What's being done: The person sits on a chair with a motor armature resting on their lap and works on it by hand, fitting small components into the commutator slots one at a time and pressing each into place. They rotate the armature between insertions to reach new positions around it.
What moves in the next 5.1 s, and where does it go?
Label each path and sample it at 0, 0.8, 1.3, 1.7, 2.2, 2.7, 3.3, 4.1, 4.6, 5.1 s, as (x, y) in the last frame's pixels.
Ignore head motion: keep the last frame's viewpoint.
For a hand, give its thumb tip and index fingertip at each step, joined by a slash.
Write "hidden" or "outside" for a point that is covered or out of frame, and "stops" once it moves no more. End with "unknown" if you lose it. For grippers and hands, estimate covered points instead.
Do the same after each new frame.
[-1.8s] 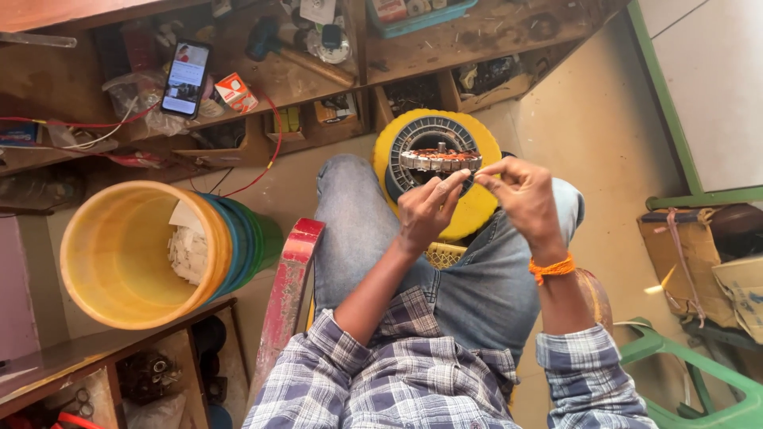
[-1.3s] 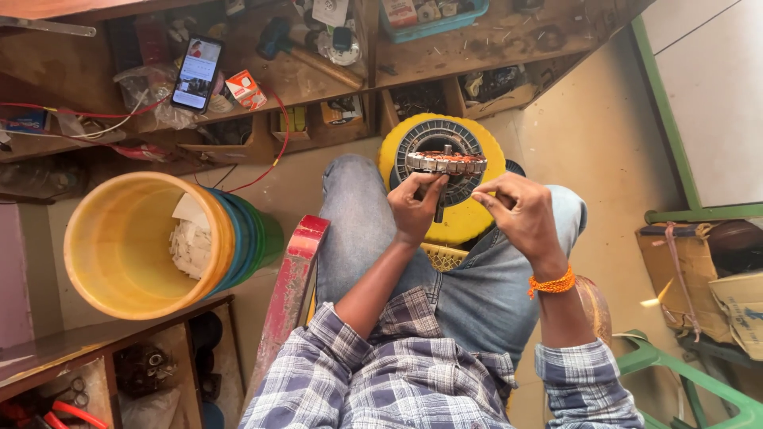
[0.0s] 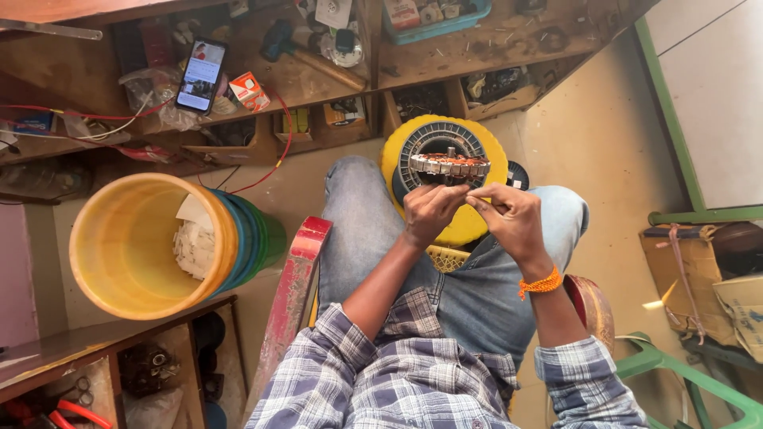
left hand: (468, 193)/(464, 186) (457, 176)/(453, 180) (467, 194)/(470, 181) (452, 188)/(448, 186) (454, 188)/(450, 192) (466, 206)/(461, 196) (454, 194)/(452, 193) (464, 199)/(458, 198) (467, 198)/(468, 185) (455, 193)/(451, 195)
right hand: (471, 199)/(474, 195) (470, 138)/(471, 136) (476, 195)/(479, 189) (495, 203)/(500, 200) (460, 142)/(462, 139) (493, 203)/(495, 200) (475, 196)/(483, 192) (483, 180)/(486, 179) (471, 202)/(474, 201) (468, 199)/(474, 193)

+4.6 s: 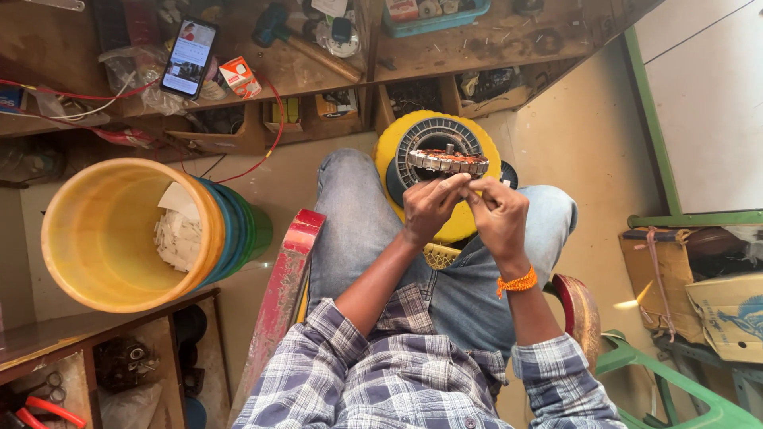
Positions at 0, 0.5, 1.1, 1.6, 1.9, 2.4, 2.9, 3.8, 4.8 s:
left hand: (463, 185)/(466, 172) (452, 180)/(447, 181) (451, 180)/(447, 187) (457, 181)/(453, 185) (465, 186)/(463, 175) (465, 185)/(458, 182) (450, 174)/(446, 178) (463, 188)/(463, 183) (453, 175)/(449, 179)
right hand: (467, 189)/(470, 188) (467, 186)/(472, 180) (463, 142)/(463, 139) (491, 166)/(493, 166) (471, 185)/(474, 182) (476, 198)/(481, 194) (465, 141)/(468, 139) (464, 205)/(469, 205) (487, 148)/(489, 147)

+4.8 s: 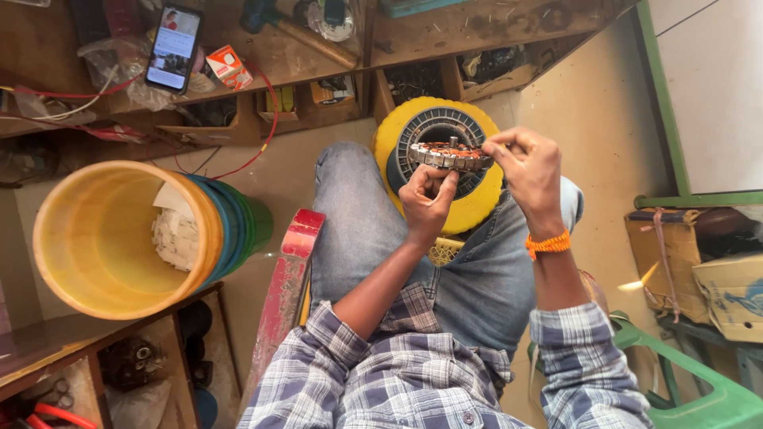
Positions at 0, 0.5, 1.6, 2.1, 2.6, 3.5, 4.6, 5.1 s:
left hand: (453, 175)/(449, 179) (461, 177)/(456, 175) (458, 173)/(453, 180) (466, 186)/(468, 177) (454, 179)/(450, 180) (456, 178)/(454, 178) (449, 179)/(445, 182) (451, 177)/(447, 180)
right hand: (488, 146)/(491, 144) (471, 194)/(472, 193) (493, 156)/(497, 157) (472, 194)/(474, 194) (475, 169)/(481, 164) (475, 182)/(479, 181) (465, 132)/(466, 130) (489, 170)/(492, 167)

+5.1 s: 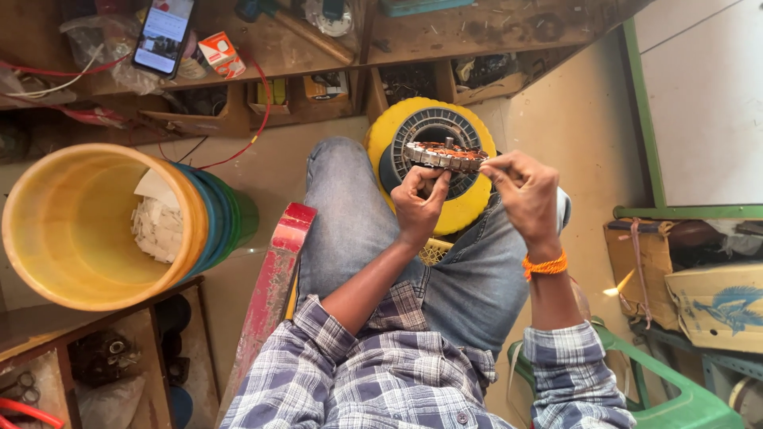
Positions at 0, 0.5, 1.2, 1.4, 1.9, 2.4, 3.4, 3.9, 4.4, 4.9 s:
left hand: (446, 174)/(443, 177) (446, 174)/(443, 175) (449, 181)/(447, 182) (445, 176)/(444, 179) (449, 179)/(448, 180) (461, 191)/(464, 180) (455, 182)/(452, 180) (458, 190)/(462, 177) (450, 182)/(445, 182) (448, 179)/(444, 183)
right hand: (485, 168)/(488, 166) (466, 186)/(467, 180) (467, 166)/(473, 163) (457, 142)/(458, 140) (485, 162)/(490, 162) (466, 199)/(466, 198) (480, 151)/(482, 149) (464, 192)/(466, 191) (464, 166)/(470, 162) (478, 157)/(481, 157)

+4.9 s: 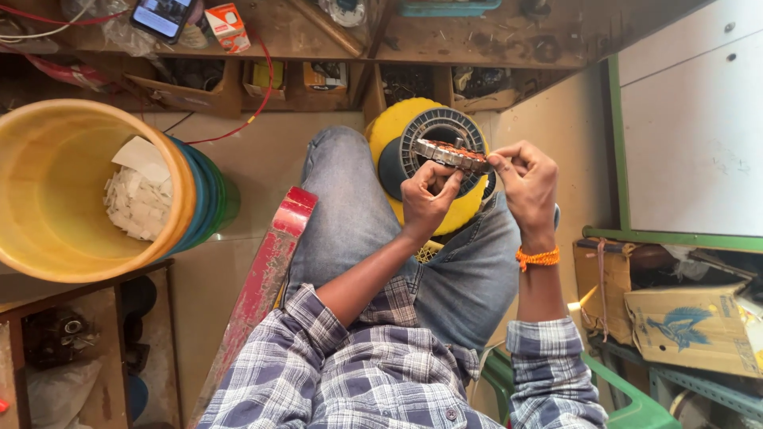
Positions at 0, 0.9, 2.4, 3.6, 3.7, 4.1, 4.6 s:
left hand: (458, 174)/(454, 177) (455, 179)/(452, 177) (458, 181)/(456, 178) (463, 182)/(466, 173) (471, 188)/(474, 180) (458, 179)/(453, 179) (454, 171)/(450, 173)
right hand: (491, 155)/(494, 155) (499, 191)/(505, 188) (483, 209)/(486, 205) (473, 195)/(475, 190) (473, 203)/(475, 199) (483, 173)/(488, 169) (485, 141)/(483, 141)

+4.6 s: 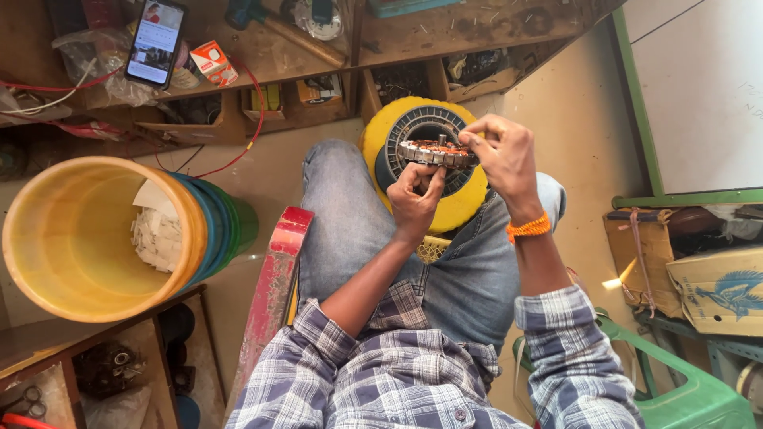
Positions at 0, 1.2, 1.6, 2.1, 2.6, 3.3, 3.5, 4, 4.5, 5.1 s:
left hand: (441, 169)/(438, 172) (449, 177)/(443, 178) (442, 169)/(438, 174) (448, 169)/(442, 173) (464, 184)/(464, 171) (466, 180)/(470, 175) (456, 177)/(463, 170) (445, 169)/(443, 170) (448, 168)/(444, 172) (459, 178)/(452, 169)
right hand: (467, 135)/(465, 135) (460, 160)/(466, 158) (466, 131)/(466, 130) (472, 162)/(478, 161) (468, 190)/(473, 187) (500, 186)/(499, 177) (523, 180)/(521, 175) (480, 140)/(480, 138) (463, 112)/(465, 108) (510, 176)/(508, 172)

